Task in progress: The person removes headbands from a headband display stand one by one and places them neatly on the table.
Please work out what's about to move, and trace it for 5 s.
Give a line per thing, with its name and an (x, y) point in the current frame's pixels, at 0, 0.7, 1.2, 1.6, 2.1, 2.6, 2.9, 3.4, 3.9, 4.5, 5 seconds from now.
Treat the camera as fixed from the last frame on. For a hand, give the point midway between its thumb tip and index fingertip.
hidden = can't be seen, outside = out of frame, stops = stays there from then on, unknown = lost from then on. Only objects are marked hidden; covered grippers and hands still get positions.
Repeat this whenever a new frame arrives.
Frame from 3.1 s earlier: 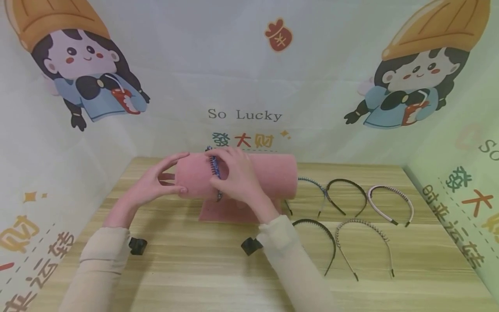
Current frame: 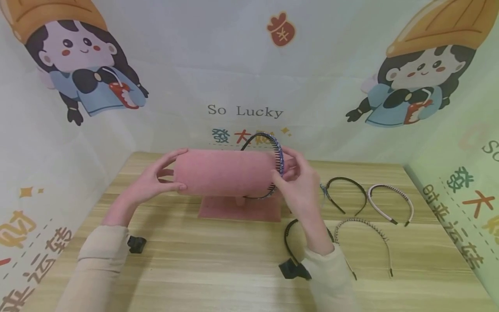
blue rhinestone toothed headband: (280, 158) (293, 154) (297, 153) (298, 152) (301, 150) (300, 149) (301, 146) (302, 145) (295, 144) (286, 156) (292, 164)
right hand: (268, 160) (280, 160) (284, 160) (285, 158) (287, 157) (288, 156) (288, 157) (292, 157) (292, 160) (293, 163) (297, 165)

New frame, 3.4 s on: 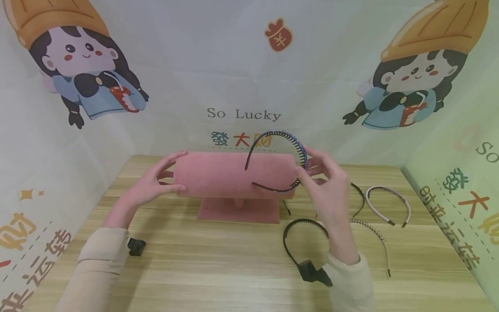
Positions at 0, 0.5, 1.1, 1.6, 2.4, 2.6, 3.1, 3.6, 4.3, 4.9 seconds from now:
blue rhinestone toothed headband: (299, 146) (292, 146) (284, 158) (290, 165) (301, 166) (303, 167) (321, 171) (353, 168) (407, 185) (417, 209)
right hand: (290, 158) (290, 161) (291, 164) (295, 167) (303, 168) (304, 169) (318, 169) (350, 167) (399, 182) (408, 206)

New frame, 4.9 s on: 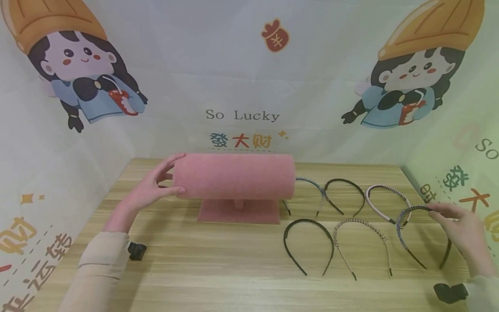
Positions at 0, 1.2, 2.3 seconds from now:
blue rhinestone toothed headband: (418, 207) (407, 225) (403, 222)
right hand: (409, 205) (395, 220) (390, 217)

